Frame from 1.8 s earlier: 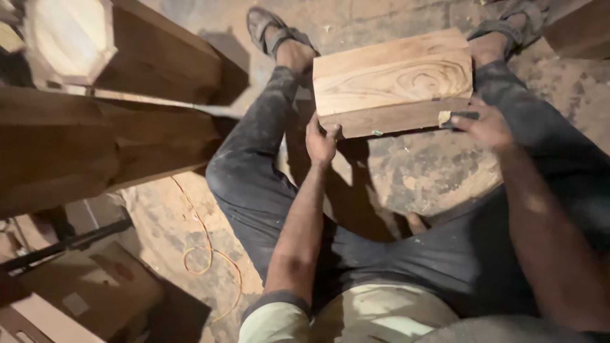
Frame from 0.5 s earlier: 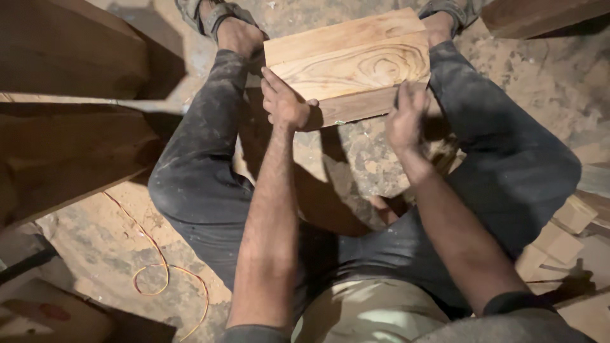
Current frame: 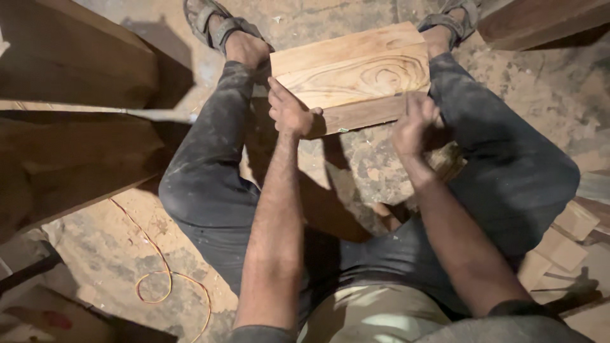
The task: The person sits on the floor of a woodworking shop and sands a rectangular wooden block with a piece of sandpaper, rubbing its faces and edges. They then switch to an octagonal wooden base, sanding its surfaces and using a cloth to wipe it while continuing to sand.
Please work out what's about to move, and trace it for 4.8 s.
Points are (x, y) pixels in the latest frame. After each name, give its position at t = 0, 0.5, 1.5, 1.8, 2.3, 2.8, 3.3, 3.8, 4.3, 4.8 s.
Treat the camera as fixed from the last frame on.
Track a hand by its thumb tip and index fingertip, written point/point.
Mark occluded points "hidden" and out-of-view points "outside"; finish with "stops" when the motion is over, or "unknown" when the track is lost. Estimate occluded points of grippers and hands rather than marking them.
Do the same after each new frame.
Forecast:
octagonal wooden block: (350, 78) (349, 80) (338, 81) (337, 81) (334, 80) (334, 81) (338, 80) (341, 81) (343, 89) (353, 86)
small gray sandpaper piece: (407, 103) (383, 104) (332, 111) (329, 120) (368, 92) (347, 105) (326, 119) (356, 121) (388, 123) (439, 103)
left hand: (319, 113)/(269, 77) (312, 110)/(266, 76) (301, 111)/(256, 81) (301, 107)/(256, 77) (300, 108)/(254, 77) (299, 111)/(256, 80) (302, 108)/(255, 75) (300, 101)/(257, 74) (295, 107)/(259, 78) (302, 127)/(286, 114)
right hand: (406, 112)/(407, 93) (386, 113)/(390, 89) (331, 127)/(333, 100) (336, 133)/(329, 107) (364, 108)/(366, 94) (387, 106)/(388, 93) (335, 123)/(328, 111) (377, 107)/(379, 95) (394, 123)/(390, 111) (441, 103)/(446, 95)

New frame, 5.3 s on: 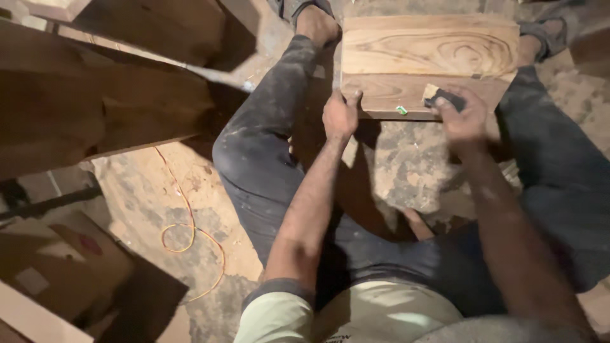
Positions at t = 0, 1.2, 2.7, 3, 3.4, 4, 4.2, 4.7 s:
octagonal wooden block: (428, 67) (414, 45) (419, 118) (417, 115) (415, 108) stops
small gray sandpaper piece: (442, 98) (446, 47) (539, 122) (527, 122) (500, 116) (498, 125) (529, 119) (505, 104)
left hand: (359, 92)/(346, 95) (357, 72)/(342, 78) (364, 147)/(332, 130) (370, 138)/(330, 120) (368, 134)/(337, 115) stops
right hand: (440, 100)/(442, 89) (458, 54)/(443, 44) (538, 125)/(539, 117) (526, 122)/(535, 114) (503, 130)/(500, 118) (502, 146)/(498, 135) (532, 125)/(536, 113) (501, 117)/(501, 111)

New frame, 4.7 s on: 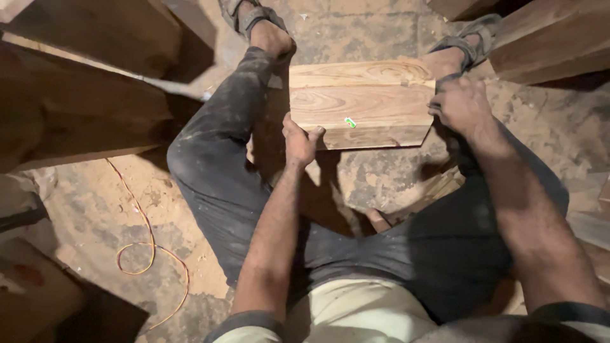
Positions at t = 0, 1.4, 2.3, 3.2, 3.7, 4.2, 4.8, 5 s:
octagonal wooden block: (361, 104) (367, 90) (367, 66) (363, 50) (358, 49) (358, 48) (359, 50) (361, 55)
small gray sandpaper piece: (437, 97) (459, 101) (423, 113) (411, 78) (411, 66) (415, 46) (406, 65) (418, 94)
left hand: (321, 130)/(289, 112) (324, 116)/(292, 111) (321, 104)/(297, 90) (343, 70)/(279, 57) (340, 66)/(277, 52) (339, 65)/(278, 51) (341, 65)/(280, 48) (327, 84)/(279, 58)
right hand: (434, 109)/(434, 104) (459, 96)/(468, 82) (421, 107)/(421, 92) (417, 81)/(408, 69) (416, 58)/(408, 60) (420, 49)/(413, 47) (416, 75)/(411, 70) (412, 94)/(416, 91)

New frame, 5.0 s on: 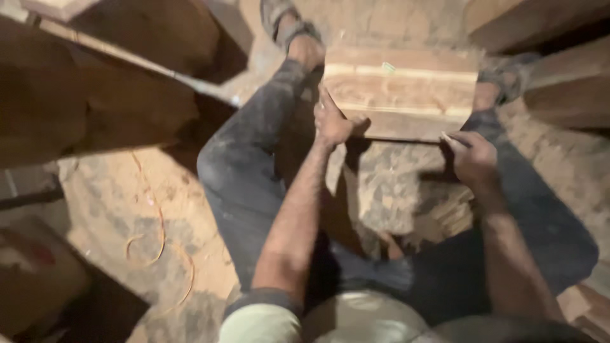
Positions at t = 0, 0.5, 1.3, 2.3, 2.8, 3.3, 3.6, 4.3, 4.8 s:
octagonal wooden block: (399, 94) (404, 107) (398, 95) (387, 149) (387, 143) (389, 147) (391, 134) (400, 118) (394, 122)
small gray sandpaper piece: (453, 141) (459, 160) (442, 142) (490, 162) (489, 161) (491, 159) (492, 156) (485, 148) (458, 157)
left hand: (361, 117)/(316, 86) (336, 148)/(320, 129) (333, 126)/(330, 113) (335, 169)/(321, 157) (335, 154)/(315, 143) (375, 177)/(363, 140) (382, 150)/(374, 113) (396, 119)/(385, 85) (387, 135)/(378, 99)
right hand: (447, 140)/(451, 138) (457, 162)/(458, 156) (437, 139)/(437, 132) (496, 159)/(495, 146) (491, 159)/(492, 151) (492, 156)/(494, 149) (495, 160)/(498, 152) (485, 150)/(489, 143) (454, 151)/(454, 150)

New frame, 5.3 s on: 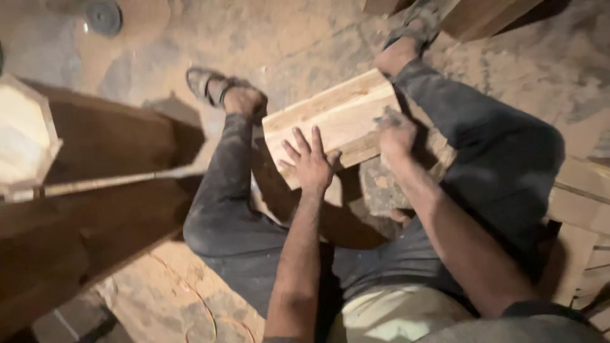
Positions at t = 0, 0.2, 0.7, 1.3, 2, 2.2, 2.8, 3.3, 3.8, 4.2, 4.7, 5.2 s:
octagonal wooden block: (332, 127) (334, 129) (338, 130) (338, 120) (325, 83) (324, 83) (319, 82) (316, 82) (313, 83) (311, 84) (316, 94) (314, 91)
small gray sandpaper piece: (383, 118) (407, 143) (384, 144) (431, 111) (398, 79) (376, 65) (360, 58) (343, 82) (341, 81) (325, 79) (372, 64) (294, 100)
left hand: (340, 156)/(315, 128) (340, 157)/(315, 130) (335, 160)/(317, 132) (290, 151)/(283, 161) (289, 116)/(265, 116) (290, 113)/(261, 124) (289, 111)/(255, 120) (288, 114)/(257, 118) (284, 110)/(251, 113) (284, 112)/(251, 118) (297, 131)/(262, 126) (296, 130)/(260, 126)
right hand: (386, 117)/(387, 109) (403, 131)/(402, 128) (391, 139)/(392, 131) (427, 105)/(426, 102) (403, 79)/(399, 72) (377, 69)/(375, 62) (358, 58)/(355, 55) (350, 81)/(342, 76) (346, 90)/(335, 86) (324, 80)/(325, 79) (367, 63)/(369, 56) (294, 103)/(291, 100)

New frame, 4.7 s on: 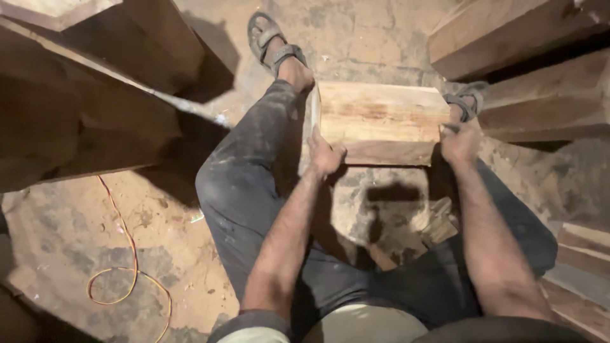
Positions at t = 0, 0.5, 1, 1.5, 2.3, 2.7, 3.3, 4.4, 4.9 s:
octagonal wooden block: (381, 124) (383, 121) (383, 117) (386, 112) (385, 123) (391, 130) (393, 148) (394, 151) (391, 131)
small gray sandpaper piece: (445, 129) (370, 120) (343, 130) (339, 115) (417, 128) (450, 178) (446, 170) (460, 158) (449, 135)
left hand: (344, 146)/(311, 122) (345, 145)/(311, 121) (345, 147)/(309, 120) (334, 149)/(314, 117) (339, 153)/(318, 118) (347, 158)/(312, 135) (346, 169)/(328, 158) (318, 138)/(327, 143) (331, 122)/(326, 126)
right hand: (443, 125)/(446, 120) (369, 123)/(367, 119) (338, 137)/(339, 123) (346, 118)/(335, 117) (422, 133)/(412, 128) (448, 175)/(445, 168) (447, 166)/(446, 160) (460, 150)/(458, 143) (449, 126)/(448, 119)

